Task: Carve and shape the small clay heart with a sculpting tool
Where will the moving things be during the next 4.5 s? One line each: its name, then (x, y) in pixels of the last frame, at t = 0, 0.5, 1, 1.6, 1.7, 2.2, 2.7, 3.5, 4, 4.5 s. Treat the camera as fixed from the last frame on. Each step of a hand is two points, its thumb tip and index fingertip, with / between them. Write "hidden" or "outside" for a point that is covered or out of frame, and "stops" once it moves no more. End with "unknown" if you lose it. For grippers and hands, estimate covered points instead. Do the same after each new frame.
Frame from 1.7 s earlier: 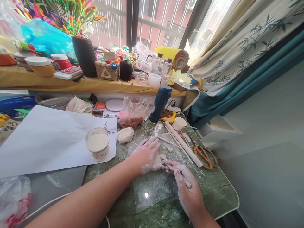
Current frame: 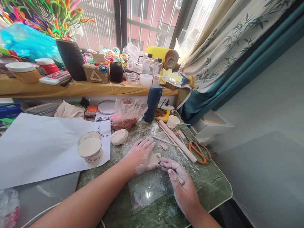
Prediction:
thin metal sculpting tool: (172, 172) (176, 176) (181, 167) (162, 169) (162, 169) (162, 168) (180, 175) (181, 159) (181, 162) (164, 161)
left hand: (160, 168)/(156, 144) (154, 175)/(157, 146) (158, 177)/(157, 150) (155, 174)/(161, 152) (155, 174)/(161, 153) (155, 175)/(162, 159) (153, 175)/(162, 154) (157, 177)/(160, 153) (158, 177)/(159, 153) (154, 173)/(159, 158)
right hand: (171, 173)/(164, 170) (176, 176)/(168, 170) (185, 163)/(179, 162) (168, 185)/(160, 171) (169, 186)/(160, 170) (169, 186)/(158, 170) (180, 180)/(175, 172) (193, 156)/(187, 155) (186, 161)/(181, 159) (170, 158)/(167, 153)

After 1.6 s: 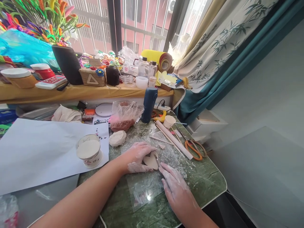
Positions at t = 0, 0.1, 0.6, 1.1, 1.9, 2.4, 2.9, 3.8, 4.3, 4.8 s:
thin metal sculpting tool: (160, 167) (160, 168) (160, 166) (177, 172) (178, 157) (177, 159) (162, 160) (156, 146) stops
left hand: (153, 173)/(158, 151) (153, 172)/(159, 152) (153, 174)/(160, 158) (151, 174)/(160, 153) (155, 175)/(158, 153) (156, 175)/(157, 152) (153, 171)/(157, 157) (152, 173)/(151, 157) stops
right hand: (166, 182)/(158, 169) (167, 183)/(158, 169) (168, 183)/(156, 169) (177, 177)/(172, 169) (188, 153)/(183, 153) (182, 158)/(177, 156) (167, 156)/(164, 152) (152, 149)/(151, 136) (152, 150)/(148, 144) (151, 150)/(147, 141)

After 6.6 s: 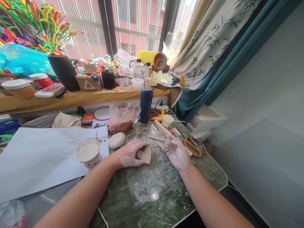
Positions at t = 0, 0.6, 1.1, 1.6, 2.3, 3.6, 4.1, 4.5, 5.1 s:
thin metal sculpting tool: (165, 146) (172, 146) (165, 162) (166, 160) (164, 167) (162, 169) (160, 169) (172, 164) (160, 166)
left hand: (144, 165)/(150, 146) (150, 167)/(153, 146) (152, 167)/(152, 143) (148, 167)/(152, 143) (153, 160)/(150, 142) (153, 161)/(152, 141) (151, 160)/(153, 143) (151, 161)/(153, 142) (147, 161)/(153, 143)
right hand: (171, 140)/(169, 137) (176, 141)/(175, 142) (163, 164)/(157, 156) (163, 161)/(157, 153) (161, 167)/(156, 158) (160, 170)/(154, 161) (158, 173)/(152, 163) (170, 163)/(167, 158) (162, 171)/(159, 159)

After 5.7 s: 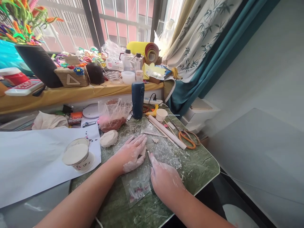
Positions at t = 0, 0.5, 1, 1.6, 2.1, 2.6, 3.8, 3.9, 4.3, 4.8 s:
thin metal sculpting tool: (151, 159) (151, 160) (150, 164) (148, 164) (165, 156) (177, 147) (155, 151) stops
left hand: (142, 156)/(148, 140) (143, 155)/(147, 139) (144, 155)/(147, 140) (143, 156)/(148, 140) (142, 156)/(147, 142) (138, 161)/(149, 148) (141, 156)/(149, 147) stops
right hand: (155, 170)/(151, 155) (156, 171)/(152, 155) (156, 177)/(152, 159) (154, 181)/(150, 159) (167, 161)/(163, 155) (171, 152)/(172, 152) (149, 150)/(150, 153) (151, 149)/(151, 152) stops

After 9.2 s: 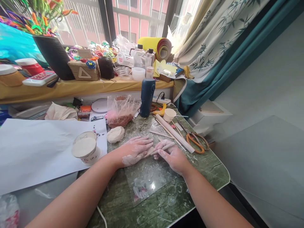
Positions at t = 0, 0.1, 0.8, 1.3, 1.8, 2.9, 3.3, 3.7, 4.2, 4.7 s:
thin metal sculpting tool: (162, 149) (162, 148) (160, 149) (161, 149) (161, 149) (160, 153) (162, 174) (162, 174) (172, 167) (168, 170)
right hand: (158, 149)/(158, 151) (159, 148)/(158, 150) (155, 149)/(154, 153) (157, 150)/(156, 152) (156, 150)/(156, 152) (154, 155)/(154, 158) (156, 175)/(151, 170) (158, 178)/(150, 170) (168, 171)/(160, 164) (163, 174)/(156, 166)

